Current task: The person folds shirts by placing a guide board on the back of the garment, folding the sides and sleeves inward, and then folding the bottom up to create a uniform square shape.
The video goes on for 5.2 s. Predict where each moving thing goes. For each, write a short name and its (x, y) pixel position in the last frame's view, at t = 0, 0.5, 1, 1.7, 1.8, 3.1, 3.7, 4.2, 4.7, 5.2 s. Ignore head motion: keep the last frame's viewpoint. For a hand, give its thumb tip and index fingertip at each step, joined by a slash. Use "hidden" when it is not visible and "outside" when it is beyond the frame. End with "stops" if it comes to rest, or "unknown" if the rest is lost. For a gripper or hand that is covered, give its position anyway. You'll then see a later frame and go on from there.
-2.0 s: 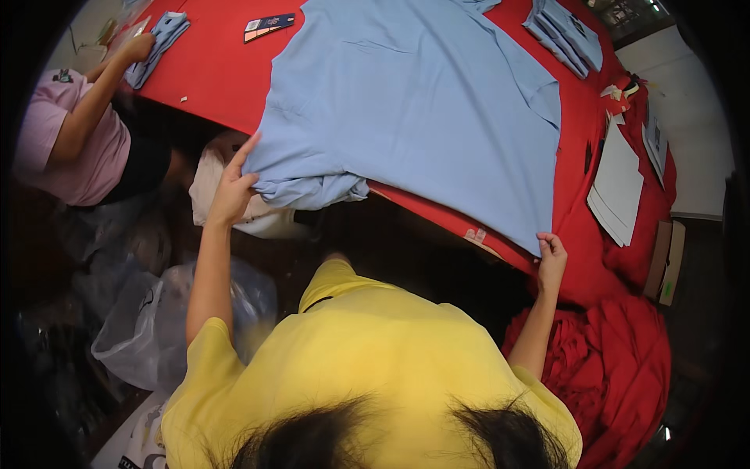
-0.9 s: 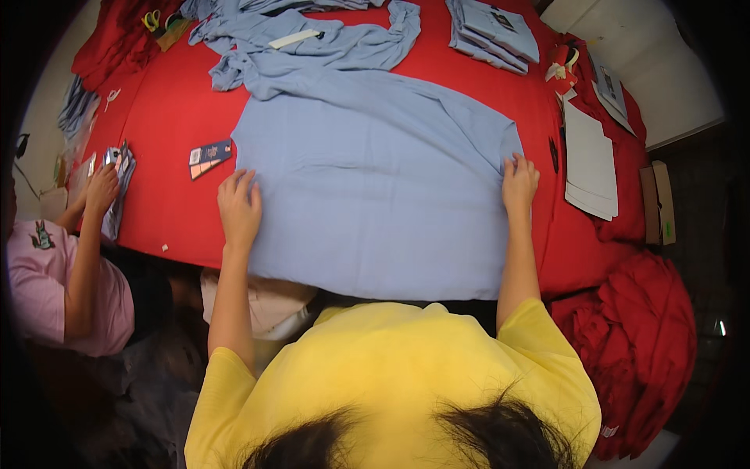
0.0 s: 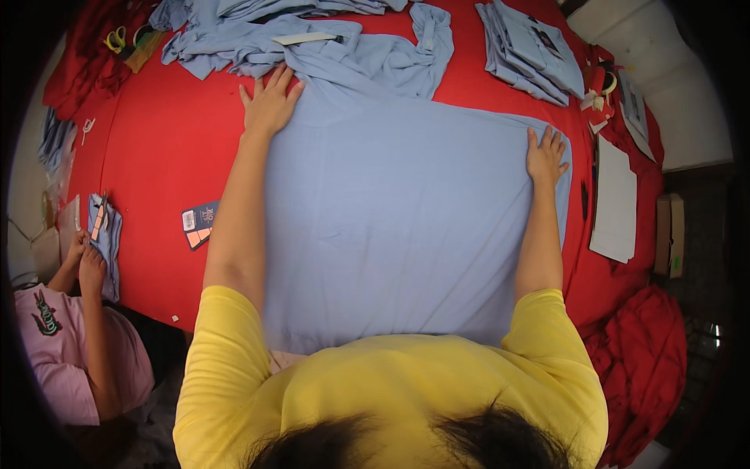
light blue long-sleeve shirt: (404, 217) (397, 224) (419, 241) (419, 241) (419, 241) (419, 241) (419, 241) (419, 241) (422, 222) (410, 261)
cardboard guide sheet: (615, 199) (615, 199) (615, 199) (615, 199) (615, 199) (304, 220) (313, 220) (314, 222) (318, 236) (318, 236)
left hand: (303, 83)/(290, 66) (259, 150)/(247, 154) (302, 180)/(290, 151) (287, 241)/(276, 214) (286, 239)/(274, 212) (242, 272)/(231, 255) (253, 279)/(240, 278) (306, 239)/(278, 213) (323, 225)/(287, 193) (297, 222)/(273, 193)

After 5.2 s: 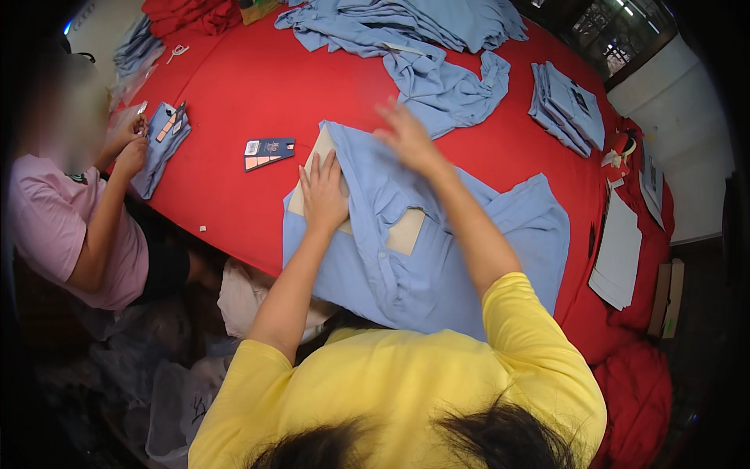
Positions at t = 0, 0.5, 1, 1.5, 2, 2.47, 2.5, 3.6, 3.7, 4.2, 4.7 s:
light blue long-sleeve shirt: (428, 246) (428, 245) (436, 253) (424, 241) (416, 246) (420, 239) (423, 239) (435, 214) (436, 212) (441, 213) (431, 221)
left hand: (343, 186)/(332, 157) (339, 188)/(349, 172) (332, 188)/(344, 172) (340, 205)/(347, 173) (341, 210)/(341, 192) (330, 218)/(333, 180) (331, 218)/(334, 181) (328, 174)/(323, 161) (333, 176)/(325, 162) (329, 154)/(321, 150) (326, 154)/(316, 151)
right hand: (369, 144)/(368, 123) (529, 184)/(525, 169) (562, 284)/(565, 273) (541, 226)/(555, 211) (395, 320)/(378, 310) (412, 324)/(409, 322) (399, 337)/(401, 331) (453, 300)/(460, 286) (489, 322)/(497, 311) (563, 228)/(565, 230) (537, 249)/(559, 240)

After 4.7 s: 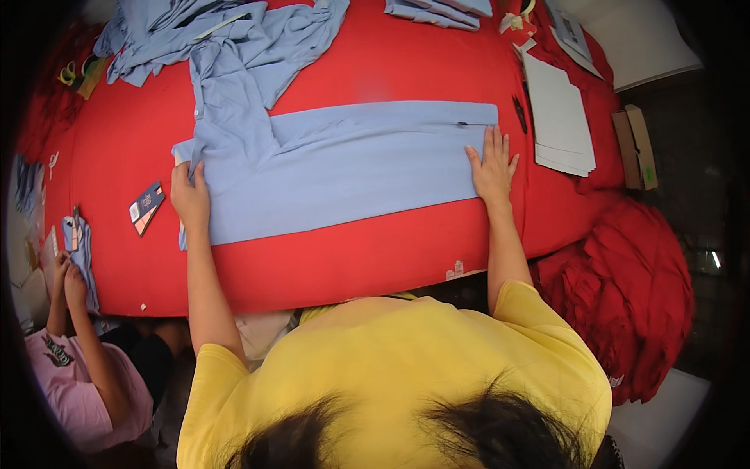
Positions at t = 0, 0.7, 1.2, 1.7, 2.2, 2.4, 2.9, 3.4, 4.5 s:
left hand: (198, 163)/(190, 165) (203, 161)/(195, 162) (198, 163)/(191, 162) (394, 170)/(394, 139) (401, 177)/(409, 151) (489, 355)/(523, 361) outside (194, 184)/(176, 151) (202, 188)/(209, 181)
right hand: (470, 149)/(492, 131) (419, 117)/(418, 119) (430, 132)/(430, 132) (398, 121)/(400, 121) (491, 267)/(505, 266) (501, 242)/(509, 241) (500, 170)/(505, 165) (366, 132)/(371, 126) (387, 172)/(377, 171)

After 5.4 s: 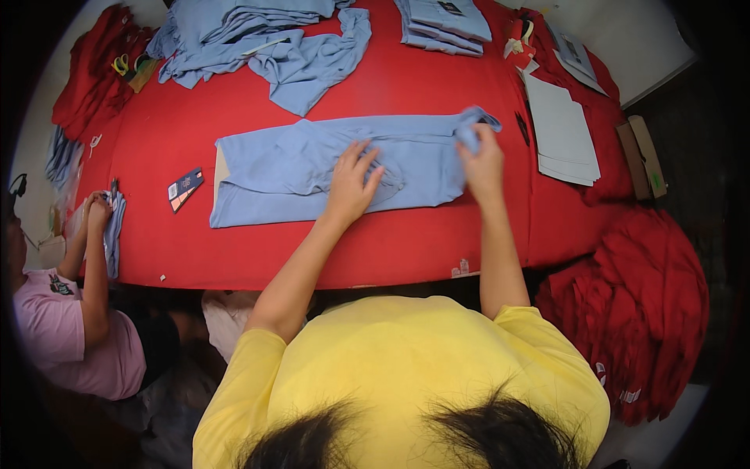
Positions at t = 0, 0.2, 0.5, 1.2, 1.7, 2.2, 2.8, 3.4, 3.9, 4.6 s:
light blue long-sleeve shirt: (340, 168) (316, 168) (317, 167) (332, 179) (321, 174) (309, 169) (289, 163) (294, 161) (309, 173) (337, 170)
left hand: (381, 170)/(371, 143) (349, 156)/(334, 143) (350, 175)/(350, 150) (406, 134)/(411, 130) (376, 156)/(378, 139) (391, 137)/(372, 129) (292, 116)/(292, 114) (313, 94)/(309, 94) (411, 147)/(397, 143) (359, 182)/(350, 157)
right hand: (454, 148)/(467, 134) (356, 209)/(357, 182) (427, 142)/(418, 134) (434, 169)/(438, 156) (420, 155)/(406, 154) (386, 167)/(377, 150) (334, 154)/(333, 146) (344, 174)/(347, 167) (365, 210)/(353, 210) (437, 169)/(450, 156)

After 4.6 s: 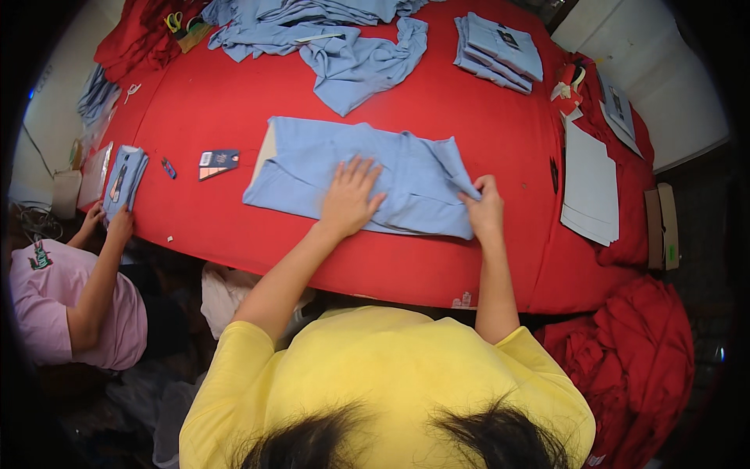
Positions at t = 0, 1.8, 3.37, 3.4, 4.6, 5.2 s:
light blue long-sleeve shirt: (363, 176) (421, 180) (427, 192) (426, 193) (382, 198) (372, 205)
cardboard guide sheet: (266, 147) hidden (406, 251) (405, 252) (392, 150) (386, 138)
left hand: (382, 193)/(379, 167) (363, 200)/(354, 188) (378, 226)/(365, 225) (378, 226)/(365, 226) (329, 131)/(338, 127) (346, 134)/(346, 139)
right hand: (460, 198)/(476, 187) (364, 222)/(366, 194) (459, 246)/(463, 256) (458, 246)/(463, 256) (504, 177)/(496, 167) (434, 166)/(428, 150)

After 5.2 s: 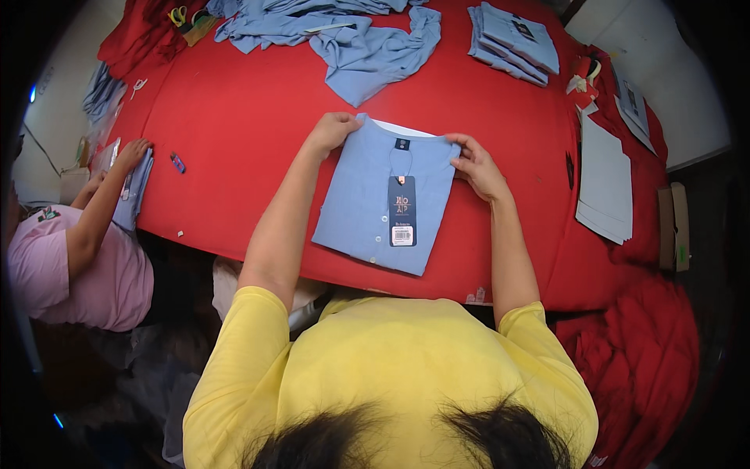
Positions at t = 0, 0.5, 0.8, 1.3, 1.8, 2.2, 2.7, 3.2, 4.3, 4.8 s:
light blue long-sleeve shirt: (387, 197) (266, 137) (197, 104) (190, 105) stops
cardboard guide sheet: (402, 129) (272, 78) (197, 66) (196, 65) hidden hidden hidden hidden hidden hidden
light blue long-sleeve shirt: (366, 53) (366, 53) (366, 53) (352, 77) (380, 213) (390, 215) (373, 147) (429, 116) (379, 190) (386, 173)
left hand: (359, 124)/(359, 129) (244, 82)/(240, 80) (187, 60)/(179, 57) (257, 64)/(253, 54) (340, 104)/(327, 98) (192, 191)/(194, 180) outside (375, 204)/(361, 200) (247, 242)/(241, 224) (276, 175)/(265, 157)
right hand: (450, 158)/(444, 142) (322, 108)/(313, 96) (263, 70)/(259, 52) (363, 106)/(361, 101) (387, 137)/(391, 122) (534, 190)/(535, 184) (546, 96)/(550, 87) (449, 220)/(456, 211) (506, 225)/(520, 205) (510, 179)/(526, 164)

